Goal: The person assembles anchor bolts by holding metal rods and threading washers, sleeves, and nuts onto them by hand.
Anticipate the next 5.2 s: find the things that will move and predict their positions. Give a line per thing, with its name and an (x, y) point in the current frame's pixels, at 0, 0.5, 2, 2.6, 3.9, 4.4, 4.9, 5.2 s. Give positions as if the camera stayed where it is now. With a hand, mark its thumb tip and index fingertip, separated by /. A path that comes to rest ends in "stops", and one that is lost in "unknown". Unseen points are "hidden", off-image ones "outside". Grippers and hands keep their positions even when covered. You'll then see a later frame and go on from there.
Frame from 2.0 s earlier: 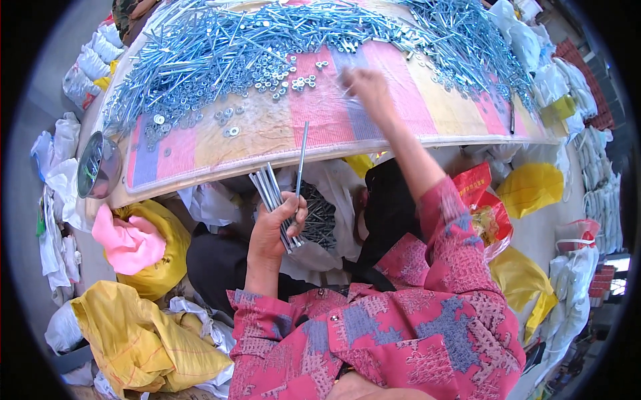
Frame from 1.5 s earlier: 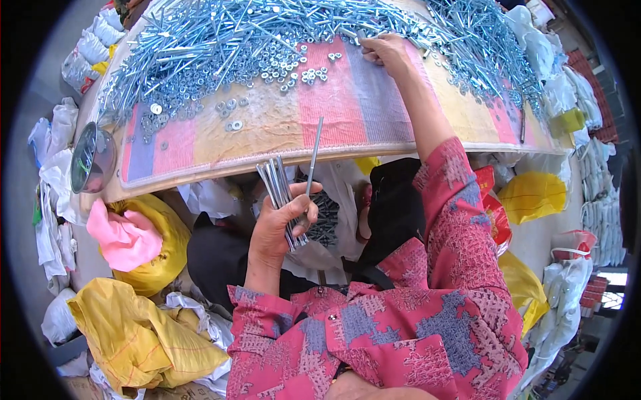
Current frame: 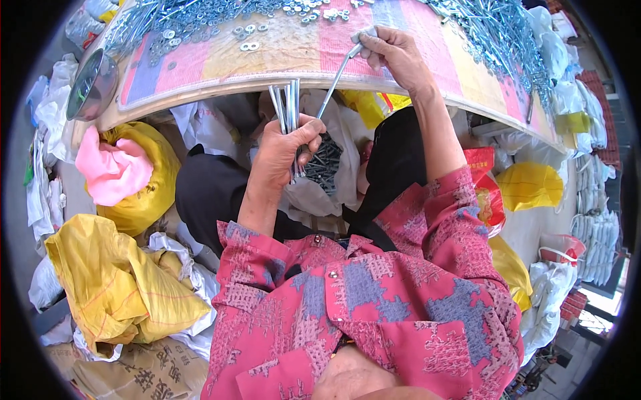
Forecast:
bunch of long metal bolts: (289, 122) (249, 127) (236, 110) (264, 105) (280, 111) (255, 112) (246, 112) (246, 114)
long metal bolt: (332, 90) (275, 87) (253, 72) (296, 68) (318, 81) (277, 69) (264, 64) (264, 71)
short metal sleeve: (356, 50) (274, 104) (258, 97) (292, 97) hidden hidden hidden hidden
flat metal washer: hidden hidden hidden (299, 34) (311, 102) (280, 98) (273, 97) (269, 96)
left hand: (316, 124)/(318, 128) (275, 116)/(281, 113) (257, 94)/(265, 93) (297, 102)/(301, 100) (315, 114)/(312, 112) (289, 104)/(286, 102) (271, 100)/(272, 94) (276, 108)/(277, 98)
right hand: (363, 38)/(358, 45) (270, 114)/(268, 118) (263, 27)/(268, 19) (308, 28)/(304, 42) (327, 44)/(329, 48) (325, 47)/(325, 47) (271, 109)/(261, 93) (279, 113)/(267, 99)

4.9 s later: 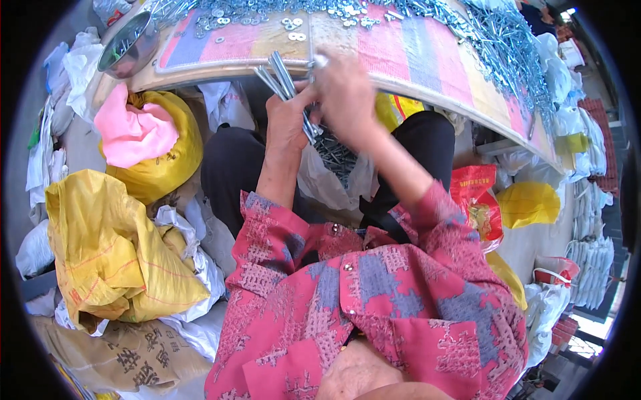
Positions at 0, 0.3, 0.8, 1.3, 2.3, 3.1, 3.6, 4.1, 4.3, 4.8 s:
bunch of long metal bolts: (287, 92) (286, 94) (274, 93) (294, 115) (319, 109) (328, 106) (313, 104) (278, 104) (287, 99) (298, 96)
long metal bolt: hidden hidden hidden hidden (347, 80) (359, 79) (343, 85) (294, 71) (305, 69) (319, 76)
short metal sleeve: hidden hidden hidden hidden (390, 15) (389, 44) (350, 65) (299, 108) (308, 106) hidden
left hand: (313, 85)/(313, 80) (317, 92)/(316, 85) (298, 95)/(300, 88) (320, 120)/(323, 122) (342, 109)/(347, 116) (354, 105)/(354, 114) (343, 107)/(343, 113) (298, 89)/(308, 87) (312, 87)/(316, 88) (321, 86)/(327, 88)
right hand: (316, 89)/(310, 74) (319, 97)/(310, 83) (300, 128)/(295, 107) (333, 107)/(338, 103) (395, 14)/(395, 10) (397, 45)/(389, 46) (355, 49)/(345, 56) (293, 37)/(300, 31) (305, 31)/(313, 30) (320, 50)/(313, 43)

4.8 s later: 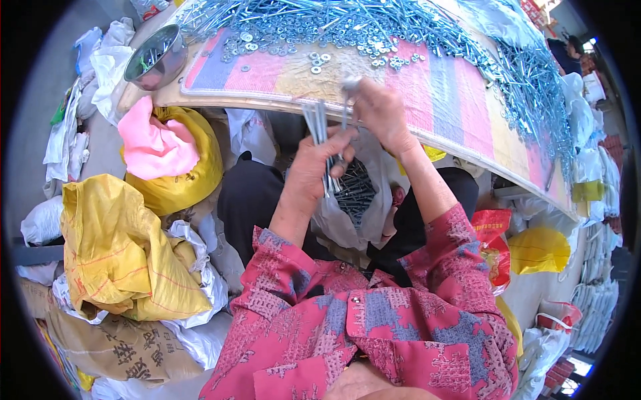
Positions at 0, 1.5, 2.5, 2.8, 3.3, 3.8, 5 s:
bunch of long metal bolts: (322, 138) (317, 135) (326, 142) (332, 146) (340, 142) (324, 139) (323, 144)
long metal bolt: (345, 120) (340, 109) (357, 110) (363, 114) (378, 115) (357, 109) (361, 122)
flat metal washer: (347, 92) hidden hidden (356, 137) (367, 137) (350, 131) hidden
left hand: (346, 132)/(351, 133) (347, 129)/(349, 131) (354, 141)/(349, 142) (358, 149)/(356, 145) (369, 147)/(365, 143) (353, 143)/(350, 141) (350, 159)/(347, 158)
right hand: (348, 92)/(343, 84) (345, 51)/(350, 48) (364, 131)/(356, 128) (424, 56)/(430, 54) (401, 76)/(400, 84) (357, 113)/(368, 115) (348, 144)/(349, 146)

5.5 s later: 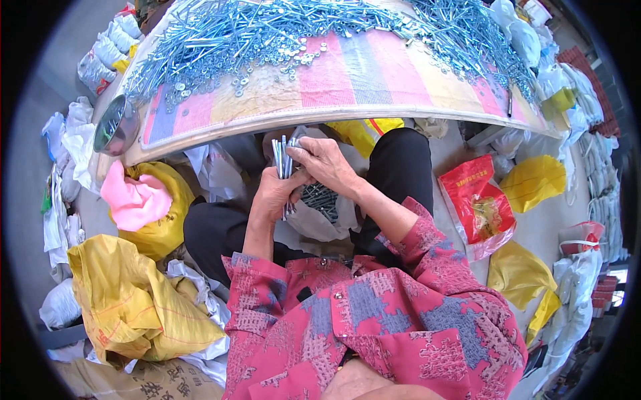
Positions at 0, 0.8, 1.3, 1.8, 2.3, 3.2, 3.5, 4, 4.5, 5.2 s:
bunch of long metal bolts: (283, 167) (288, 165) (291, 166) (296, 134) (285, 140) (287, 150) (284, 152) (274, 155) (245, 169) (235, 171)
long metal bolt: hidden (317, 149) (317, 151) (326, 104) (314, 110) (309, 122) (303, 124) (293, 133) (254, 145) (233, 128)
short metal sleeve: hidden hidden hidden hidden hidden hidden (336, 97) (298, 109) (277, 125) (245, 151)
left hand: (308, 167)/(308, 170) (304, 167)/(309, 179) (305, 167)/(310, 179) (312, 128)/(325, 137) (303, 133)/(315, 137) (303, 146)/(311, 153) (302, 150)/(310, 153) (292, 155)/(299, 162) (254, 155)/(268, 152) (237, 154)/(249, 144)
right hand: (291, 151)/(302, 158) (396, 22)/(409, 24) (371, 41)/(383, 35) (413, 57)/(413, 56) (381, 44)/(377, 52) (337, 87)/(344, 83) (330, 86)/(333, 85) (295, 94)/(298, 98) (249, 142)/(258, 150) (247, 86)/(253, 79)

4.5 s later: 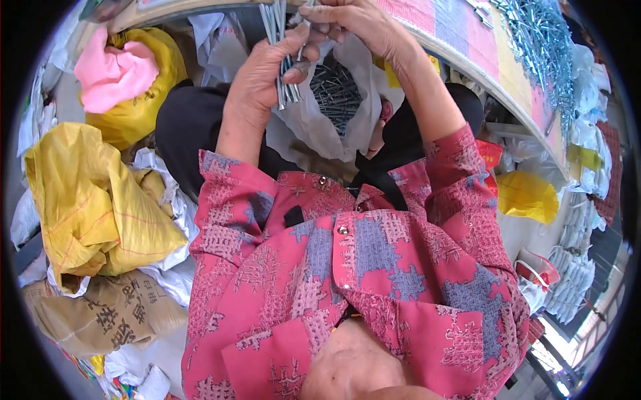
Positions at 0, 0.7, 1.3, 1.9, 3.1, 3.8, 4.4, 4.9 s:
bunch of long metal bolts: (279, 45) (266, 43) (305, 28) (323, 31) (331, 33) (314, 35) (328, 35) (304, 32)
long metal bolt: (306, 20) outside (340, 2) (359, 12) (371, 7) (356, 4) (377, 16) (343, 1)
short metal sleeve: (342, 10) (290, 23) (331, 39) hidden hidden hidden hidden hidden
flat metal washer: hidden hidden outside hidden (362, 26) (346, 27) (363, 37) (338, 20)
left hand: (300, 32)/(318, 36) (279, 22)/(298, 17) (334, 21)/(342, 21) (356, 32)/(363, 34) (369, 35)/(367, 37) (349, 37)/(345, 35) (366, 47)/(362, 44) (343, 33)/(340, 30)
right hand: (305, 13)/(309, 28) outside outside outside outside outside outside (346, 7)/(350, 18)

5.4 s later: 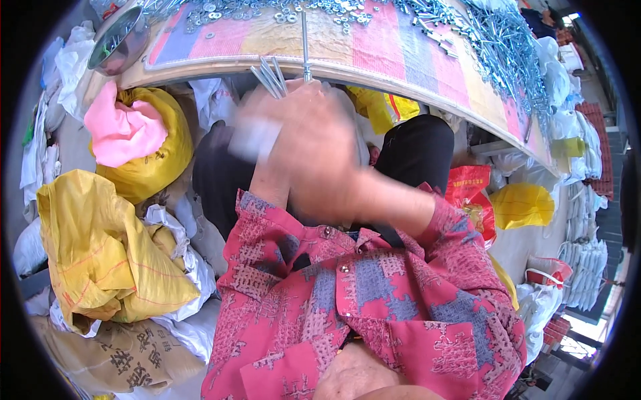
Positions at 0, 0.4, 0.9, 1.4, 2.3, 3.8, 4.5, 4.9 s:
bunch of long metal bolts: (272, 80) (285, 97) (291, 109) (317, 113) (324, 106) (288, 103) (277, 107) (275, 105)
long metal bolt: (306, 52) (313, 42) (335, 82) hidden hidden hidden hidden hidden
long metal bolt: hidden hidden hidden hidden (360, 77) (317, 75) (312, 78) (289, 66)
short metal sleeve: hidden hidden hidden hidden (409, 10) (338, 40) (307, 86) (294, 94)
left hand: (315, 88)/(314, 86) (312, 88)/(311, 82) (322, 116)/(321, 113) (348, 122)/(345, 124) (347, 99)/(350, 110) (308, 107)/(314, 112) (296, 94)/(308, 104) (296, 86)/(302, 87)
right hand: (278, 170)/(272, 146) (309, 101)/(309, 74) (318, 99)/(317, 103) (337, 101)/(330, 97) (414, 17)/(417, 13) (348, 29)/(350, 42) (310, 86)/(305, 88) (299, 20)/(305, 14)

